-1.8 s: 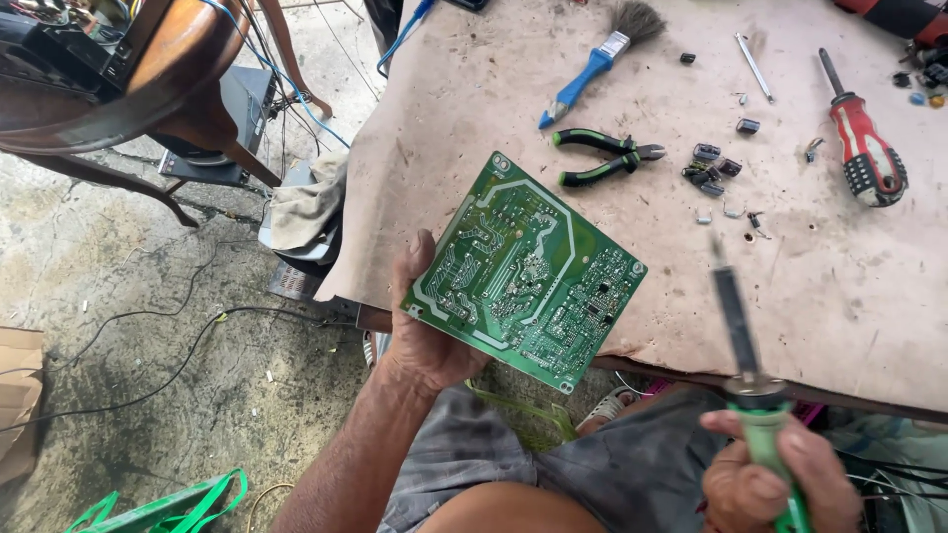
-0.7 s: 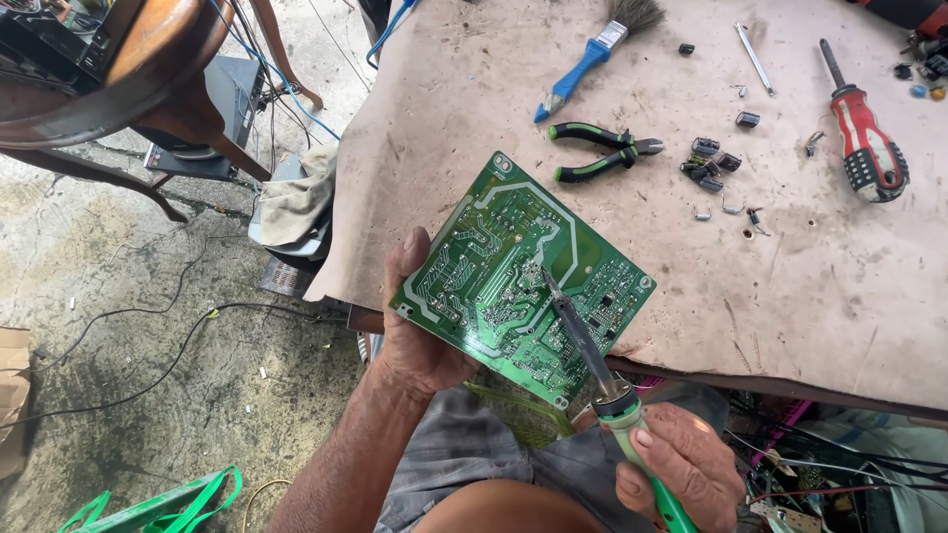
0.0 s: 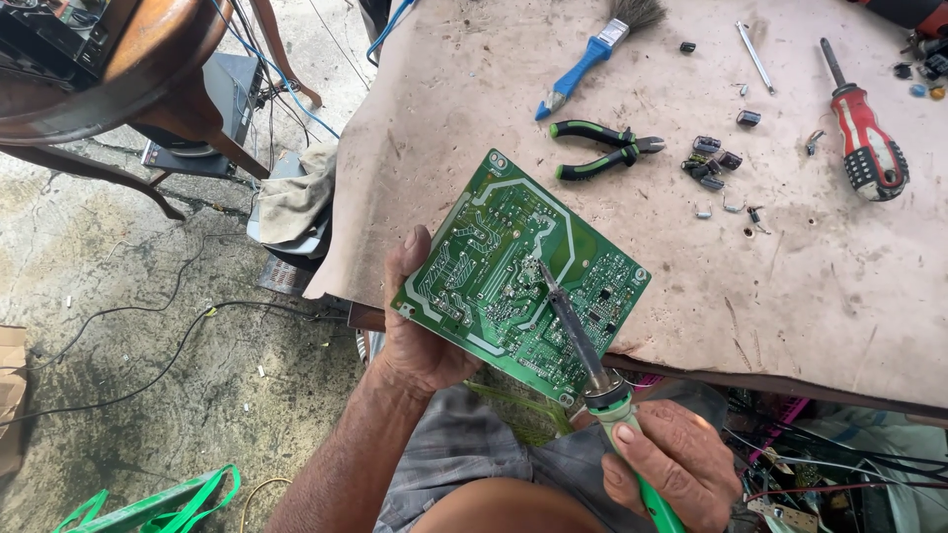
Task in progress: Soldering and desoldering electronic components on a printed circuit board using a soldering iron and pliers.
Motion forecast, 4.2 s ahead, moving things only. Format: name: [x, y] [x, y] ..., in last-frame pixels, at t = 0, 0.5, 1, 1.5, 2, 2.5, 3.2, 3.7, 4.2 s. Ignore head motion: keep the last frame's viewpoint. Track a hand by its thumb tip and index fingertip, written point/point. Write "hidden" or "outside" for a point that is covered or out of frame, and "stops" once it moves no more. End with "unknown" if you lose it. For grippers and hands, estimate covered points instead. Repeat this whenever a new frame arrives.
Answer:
green printed circuit board: [521, 277] [520, 277] [517, 274] [516, 274] [517, 283] [526, 297] stops
green-handled soldering iron: [609, 397] [603, 397] [599, 396] [594, 399] [628, 398] [649, 395] [653, 394] [660, 395] [653, 402]
left hand: [416, 234]/[495, 223] [410, 242]/[490, 219] [419, 262]/[502, 230] [413, 265]/[494, 239] [397, 244]/[501, 232] [413, 233]/[511, 232] [415, 234]/[511, 239] [420, 231]/[527, 243] [422, 232]/[524, 241]
right hand: [605, 467]/[628, 434] [597, 464]/[615, 431] [592, 465]/[611, 432] [588, 468]/[609, 434] [664, 440]/[629, 428] [690, 453]/[685, 417] [697, 449]/[691, 412] [705, 449]/[695, 410] [693, 459]/[692, 420]

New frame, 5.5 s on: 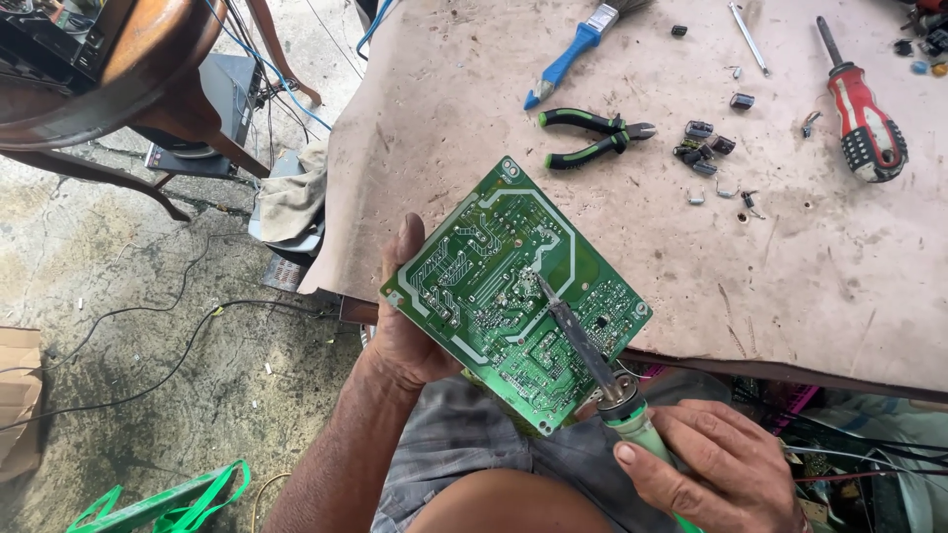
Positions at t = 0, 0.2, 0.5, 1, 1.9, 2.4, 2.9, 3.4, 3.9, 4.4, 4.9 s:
green printed circuit board: [517, 293] [517, 295] [515, 295] [518, 300] [518, 297] [518, 292] [516, 291] [515, 292] [526, 274] [515, 276] [524, 275]
green-handled soldering iron: [624, 409] [627, 411] [644, 408] [648, 412] [633, 418] [620, 409] [625, 412] [624, 414] [620, 400] [831, 399] [628, 396]
left hand: [407, 220]/[506, 224] [414, 223]/[515, 229] [411, 225]/[518, 232] [414, 225]/[519, 236] [415, 230]/[517, 230] [418, 227]/[505, 227] [417, 227]/[514, 224] [415, 231]/[512, 224] [428, 234]/[513, 229] [427, 238]/[509, 222] [426, 230]/[515, 229]
right hand: [650, 483]/[621, 451] [637, 471]/[634, 454] [661, 472]/[666, 447] [657, 474]/[664, 447] [646, 479]/[667, 434] [620, 481]/[646, 437] [629, 480]/[650, 436] [627, 482]/[648, 439] [615, 469]/[640, 435] [796, 441]/[758, 432] [628, 465]/[659, 425]

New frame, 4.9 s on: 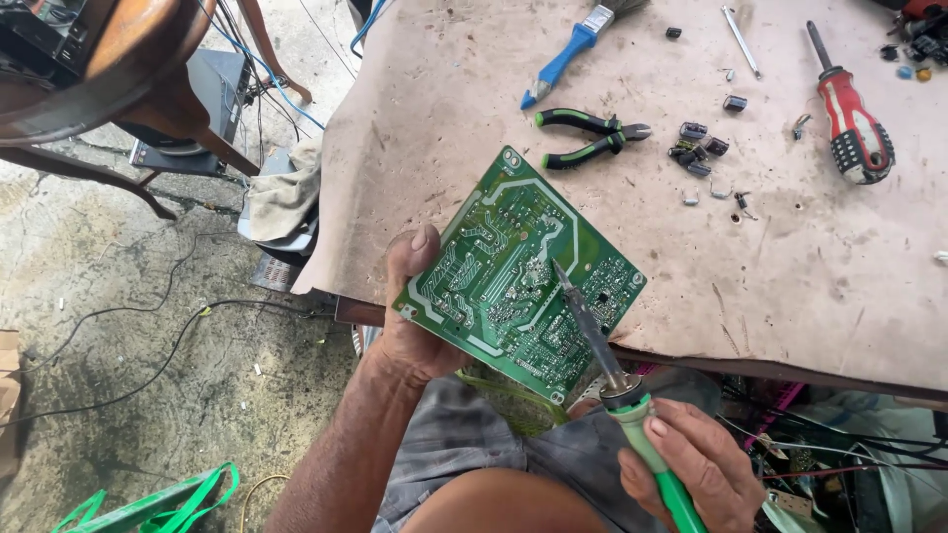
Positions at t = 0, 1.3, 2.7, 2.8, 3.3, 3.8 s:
green printed circuit board: [521, 275] [522, 299] [520, 290] stops
green-handled soldering iron: [624, 395] [646, 412] [628, 403] stops
right hand: [624, 463]/[655, 424] [660, 473]/[687, 427] [637, 474]/[663, 431] [641, 473]/[664, 431] [648, 471]/[673, 423] [655, 463]/[668, 417]

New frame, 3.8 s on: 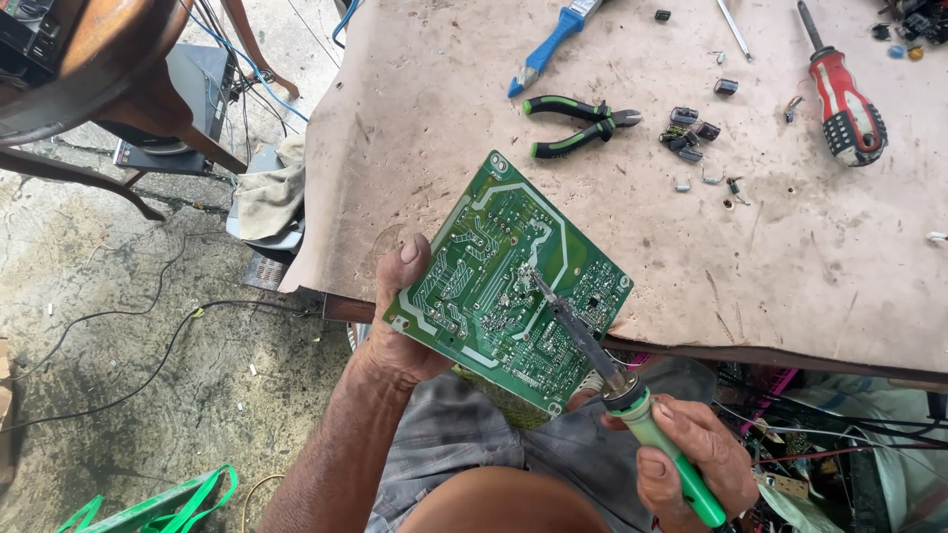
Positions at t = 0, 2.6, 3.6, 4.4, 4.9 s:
green printed circuit board: [508, 284] [548, 255] [551, 244] [555, 244] [553, 253]
green-handled soldering iron: [625, 397] [660, 379] [639, 389] [631, 383] [632, 384]
left hand: [415, 242]/[498, 229] [503, 245]/[548, 223] [537, 240]/[540, 207] [537, 235]/[550, 215] [536, 232]/[550, 215]
right hand: [649, 454]/[661, 407] [676, 419]/[699, 396] [635, 447]/[670, 416] stops

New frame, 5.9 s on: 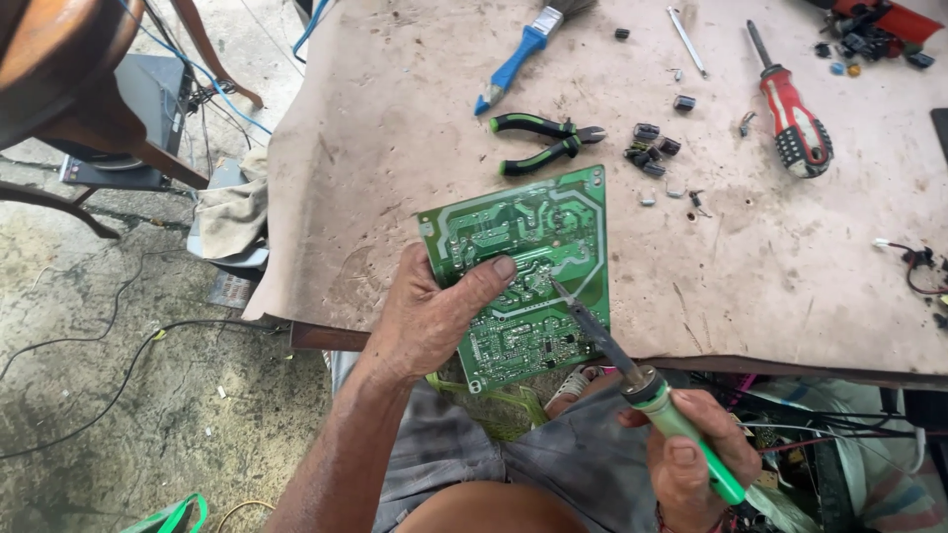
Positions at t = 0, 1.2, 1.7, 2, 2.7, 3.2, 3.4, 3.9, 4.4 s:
green printed circuit board: [520, 275] [514, 288] [504, 308] [519, 298] [527, 282] stops
green-handled soldering iron: [644, 388] hidden hidden hidden [631, 401] [619, 397] [616, 398] [616, 399] [630, 405]
left hand: [509, 260]/[507, 268] [495, 274]/[506, 271] [483, 290]/[455, 315] [495, 280]/[486, 295] [518, 263]/[520, 254] [507, 256]/[511, 253] [506, 256]/[513, 243] stops

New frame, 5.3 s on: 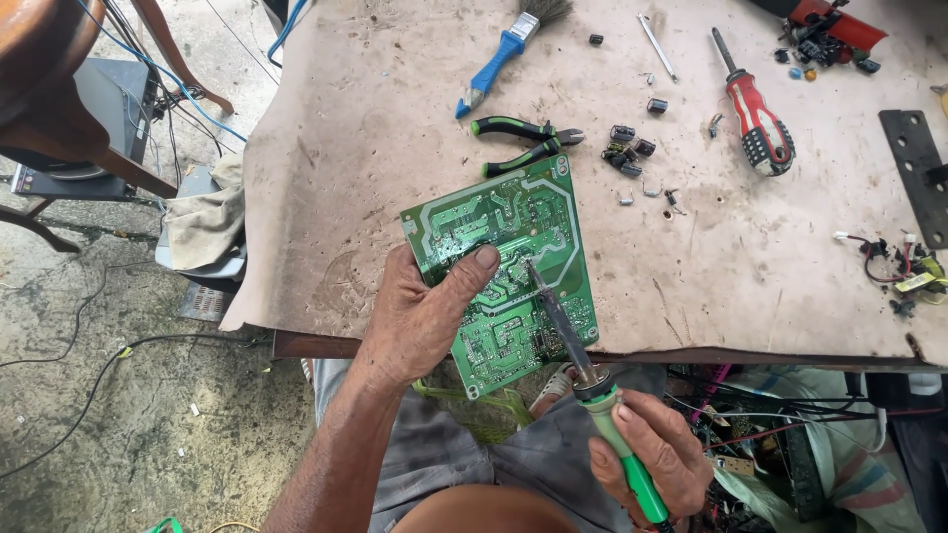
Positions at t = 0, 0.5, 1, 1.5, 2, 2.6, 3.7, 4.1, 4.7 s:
left hand: [490, 254]/[500, 237] [489, 252]/[503, 236] [489, 248]/[503, 248] [491, 247]/[500, 253] [489, 247]/[495, 260] [488, 248]/[494, 261] [488, 246]/[493, 257] [487, 244]/[495, 252] [486, 244]/[496, 246]
right hand: [595, 449]/[625, 416] [595, 444]/[624, 409] [587, 442]/[617, 406] [582, 449]/[616, 410] [574, 445]/[604, 406] [600, 452]/[629, 411] [588, 446]/[621, 412] stops

